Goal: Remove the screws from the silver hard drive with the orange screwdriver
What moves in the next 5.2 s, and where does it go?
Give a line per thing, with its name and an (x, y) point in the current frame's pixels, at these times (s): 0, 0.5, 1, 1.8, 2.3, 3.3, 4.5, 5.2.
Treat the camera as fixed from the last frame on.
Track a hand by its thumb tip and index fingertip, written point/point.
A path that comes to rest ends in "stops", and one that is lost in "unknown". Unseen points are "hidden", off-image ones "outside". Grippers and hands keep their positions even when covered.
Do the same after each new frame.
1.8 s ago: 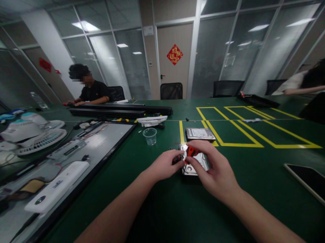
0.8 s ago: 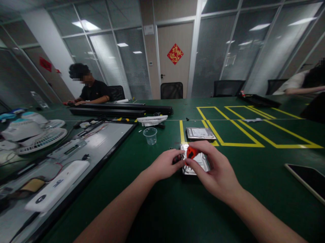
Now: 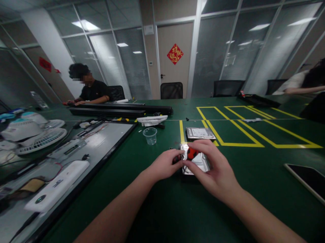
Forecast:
right hand: (188, 161)/(187, 146) (188, 162)/(190, 144) (188, 162)/(187, 145) (190, 160)/(187, 144) (191, 159)/(188, 145) (191, 158)/(189, 142) (189, 158)/(187, 142) (192, 159)/(190, 140)

